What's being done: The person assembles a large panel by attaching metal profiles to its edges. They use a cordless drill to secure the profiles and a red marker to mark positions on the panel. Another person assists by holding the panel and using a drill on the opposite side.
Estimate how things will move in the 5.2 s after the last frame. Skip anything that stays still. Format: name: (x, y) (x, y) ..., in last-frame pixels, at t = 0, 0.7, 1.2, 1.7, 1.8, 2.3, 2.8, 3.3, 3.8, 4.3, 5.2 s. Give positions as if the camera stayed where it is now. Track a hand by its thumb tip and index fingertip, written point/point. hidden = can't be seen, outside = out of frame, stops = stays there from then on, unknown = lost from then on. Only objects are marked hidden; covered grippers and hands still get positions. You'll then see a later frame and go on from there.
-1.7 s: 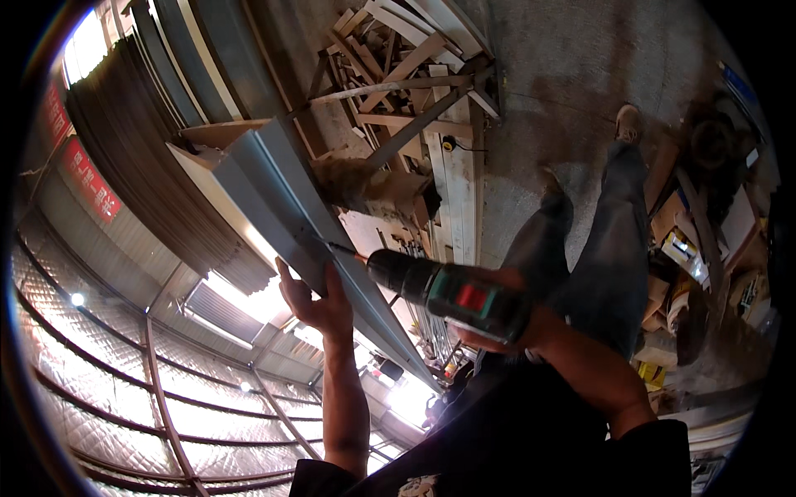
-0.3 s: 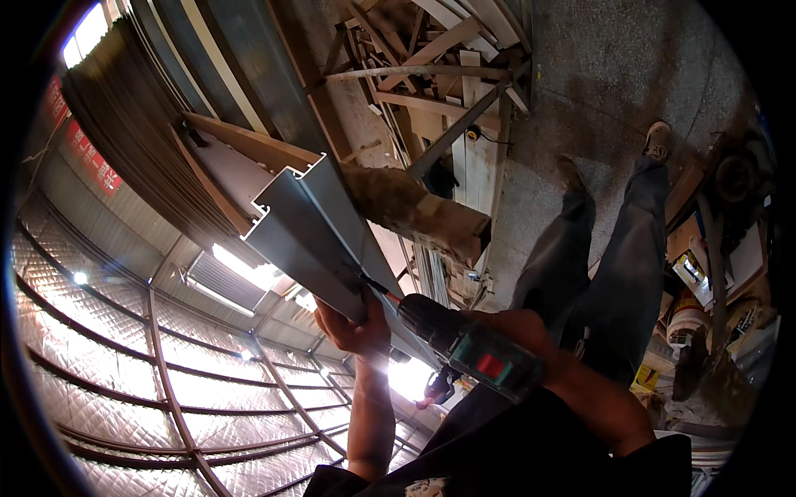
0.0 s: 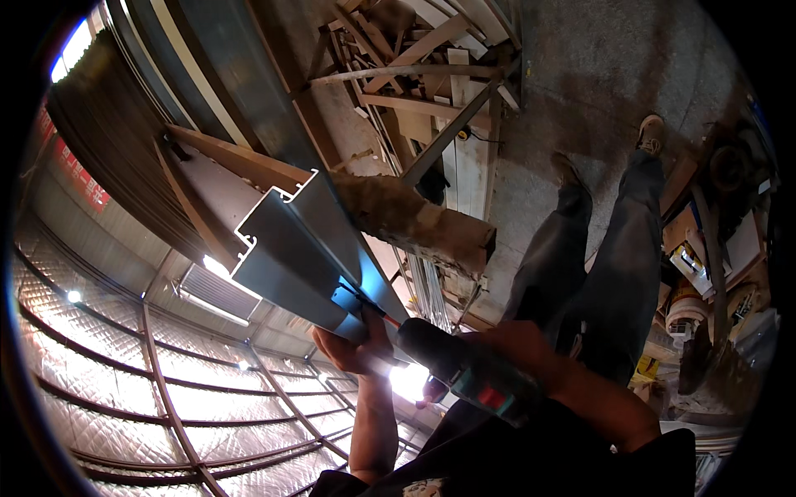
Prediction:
green and black cordless drill with orange bit: (473, 373) (463, 360) (487, 360) (578, 381) (573, 383) (574, 386) (578, 388) (567, 388) (559, 376) (475, 355) (482, 380)
small screw: hidden hidden hidden hidden hidden (472, 319) (478, 320) (446, 326) hidden hidden hidden
left hand: (365, 307)/(327, 307) (365, 309)/(327, 309) (351, 334)/(329, 330) (463, 313)/(468, 290) (460, 313)/(461, 285) (465, 324)/(473, 304) (472, 318)/(474, 303) (456, 331)/(455, 318) (416, 319)/(426, 305) (347, 303)/(354, 288) (349, 320)/(379, 312)
right hand: (474, 380)/(455, 338) (470, 362)/(447, 316) (486, 349)/(473, 294) (554, 385)/(556, 376) (551, 390)/(555, 378) (568, 399)/(568, 378) (564, 402)/(574, 370) (555, 392)/(558, 354) (544, 391)/(543, 350) (488, 383)/(464, 324) (490, 365)/(461, 332)

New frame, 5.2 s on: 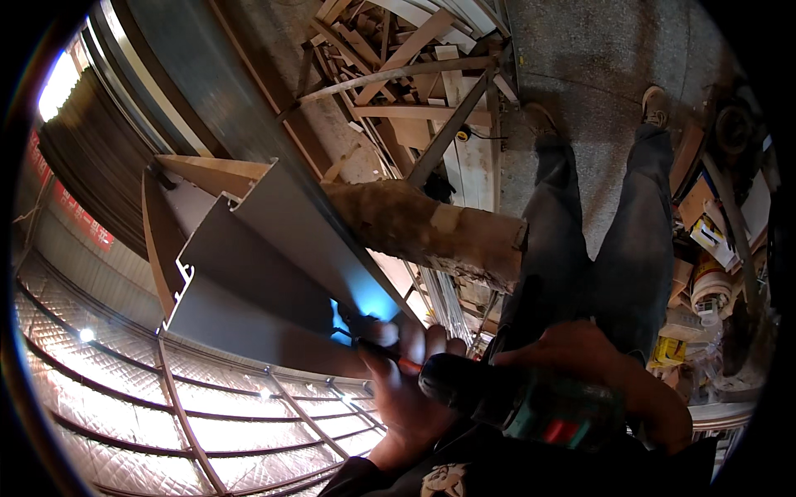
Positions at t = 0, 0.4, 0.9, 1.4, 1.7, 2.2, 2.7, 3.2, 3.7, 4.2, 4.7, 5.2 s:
green and black cordless drill with orange bit: (522, 403) (512, 413) (506, 391) (586, 455) (475, 488) (402, 408) (392, 402) (391, 382) (413, 413) hidden hidden hidden
left hand: (356, 352)/(393, 339) (369, 362)/(325, 349) (375, 361)/(334, 346) (397, 311)/(360, 299) (392, 324)/(400, 294) (348, 343)/(339, 325) (510, 371)/(507, 367) (573, 367)/(577, 365) (572, 410)/(574, 417) (599, 403)/(606, 406) (593, 398)/(599, 402) (527, 394)/(532, 397)
right hand: (531, 385)/(495, 353) (520, 381)/(481, 355) (515, 387)/(478, 338) (655, 339)/(651, 311) (572, 426)/(527, 427) (437, 378)/(395, 373) (395, 352)/(370, 350) (377, 347)/(352, 344) (477, 382)/(469, 380) (513, 386)/(518, 385) (472, 382)/(475, 378) (447, 380)/(447, 377)

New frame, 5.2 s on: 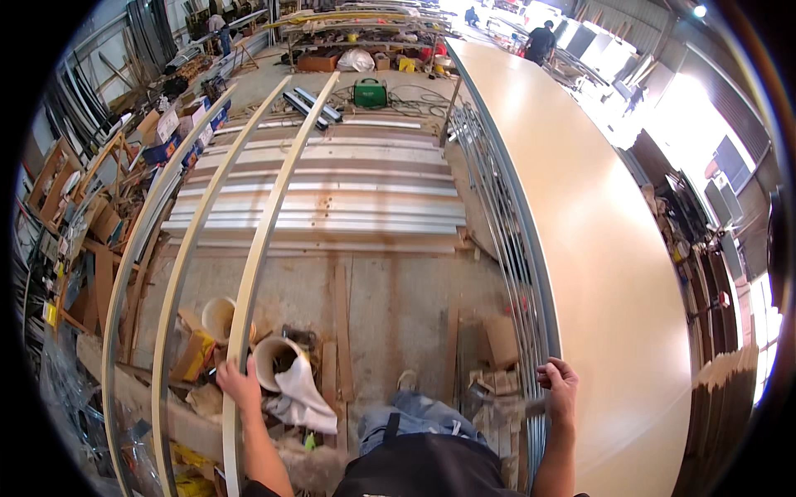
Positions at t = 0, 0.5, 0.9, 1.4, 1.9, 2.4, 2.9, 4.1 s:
short aluminium profile with black end caps: (305, 109) (305, 109) (305, 109) (305, 109) (305, 109) (305, 109) (304, 108) (361, 29)
short aluminium profile with black end caps: (318, 104) (318, 104) (318, 104) (318, 104) (318, 104) (318, 104) (319, 101) (482, 47)
left hand: (247, 363)/(229, 360) (257, 277)/(244, 275) (399, 197)/(389, 203) (392, 118)/(377, 121) (373, 89)/(368, 98) (325, 111)/(321, 119) (317, 124)/(305, 129) (346, 39)/(346, 44)
right hand: (551, 365)/(547, 361) (486, 216)/(485, 219) (429, 183)/(449, 183) (428, 140)/(440, 159) (414, 95)/(418, 103) (373, 96)/(380, 96) (326, 116)/(332, 114) (462, 66)/(474, 67)

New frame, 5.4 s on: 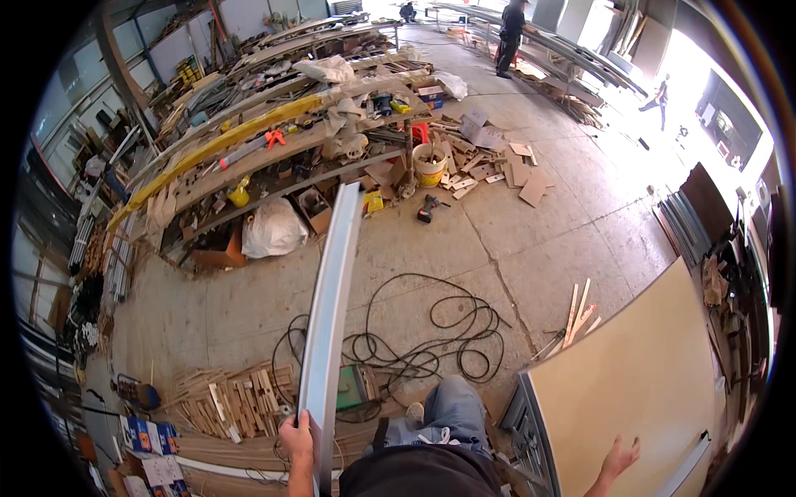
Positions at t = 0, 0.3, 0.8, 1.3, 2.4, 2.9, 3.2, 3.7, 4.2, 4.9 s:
short aluminium profile with black end caps: (327, 323) (404, 193) (551, 72) (564, 48) (518, 132) (575, 201) (607, 208) (632, 224) (639, 222) (610, 248)
red marker pencil: hidden hidden hidden hidden (486, 147) (544, 212) (528, 235) (539, 223) (593, 257) (501, 260)
left hand: (303, 412)/(303, 416) (344, 286)/(342, 289) (479, 154)/(479, 148) (428, 117)/(426, 117) (515, 135)/(520, 159) (579, 197)/(574, 226) (598, 217)/(594, 243) (615, 238)/(613, 245) (631, 230)/(630, 240) (636, 245)/(626, 263)
right hand: (622, 440)/(639, 440) (571, 308)/(582, 290) (549, 129)/(554, 128) (556, 141)/(573, 151) (496, 151)/(509, 164) (536, 208)/(541, 217) (525, 228)/(527, 240) (536, 223)/(544, 228) (583, 231)/(587, 245) (525, 269)/(513, 269)

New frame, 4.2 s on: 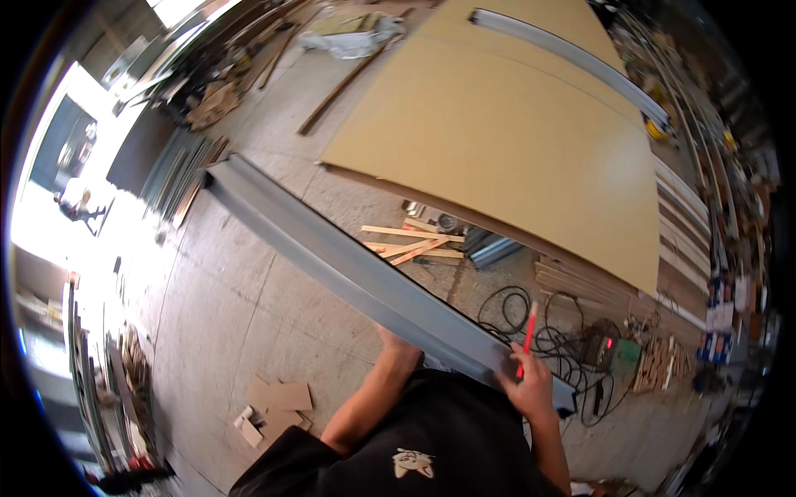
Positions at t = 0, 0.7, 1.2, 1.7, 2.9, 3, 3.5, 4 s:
short aluminium profile with black end caps: (379, 296) (510, 329) (500, 295) (470, 264) (531, 263) (532, 258) (523, 244) (523, 236)
red marker pencil: (527, 338) (643, 397) hidden hidden hidden hidden (603, 318) (597, 314)
left hand: (382, 298)/(398, 288) (388, 271)/(414, 270) (397, 254)/(419, 248) (406, 223)/(408, 230) (355, 182)/(367, 186) (349, 179)/(360, 184) (384, 190)/(397, 196) (394, 191)/(404, 201)
right hand: (500, 375)/(516, 356) (615, 381)/(629, 387) (618, 337)/(612, 330) (631, 346)/(622, 344) (620, 300)/(611, 307) (621, 298)/(614, 304) (612, 287)/(603, 308) (613, 286)/(603, 308)

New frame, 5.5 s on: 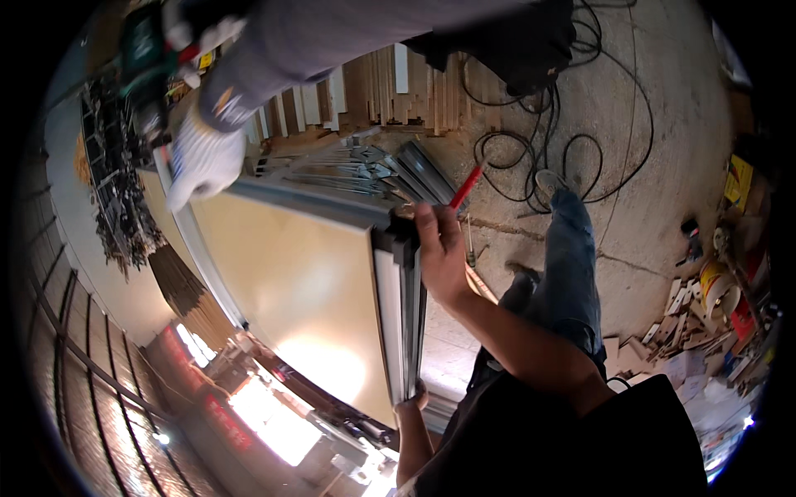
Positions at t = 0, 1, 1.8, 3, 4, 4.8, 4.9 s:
short aluminium profile with black end caps: (400, 317) (413, 335) (409, 339) (414, 344) (407, 321) (410, 325) (410, 339)
left hand: (394, 396)/(402, 385) (395, 408)/(391, 388) (397, 383)/(412, 364) (397, 406)/(403, 381) stops
right hand: (424, 208)/(420, 218) (415, 233)/(433, 214) (384, 208)/(398, 182) (415, 266)/(431, 251) (396, 319)/(414, 295) (398, 309)/(411, 290) (402, 304)/(408, 289)

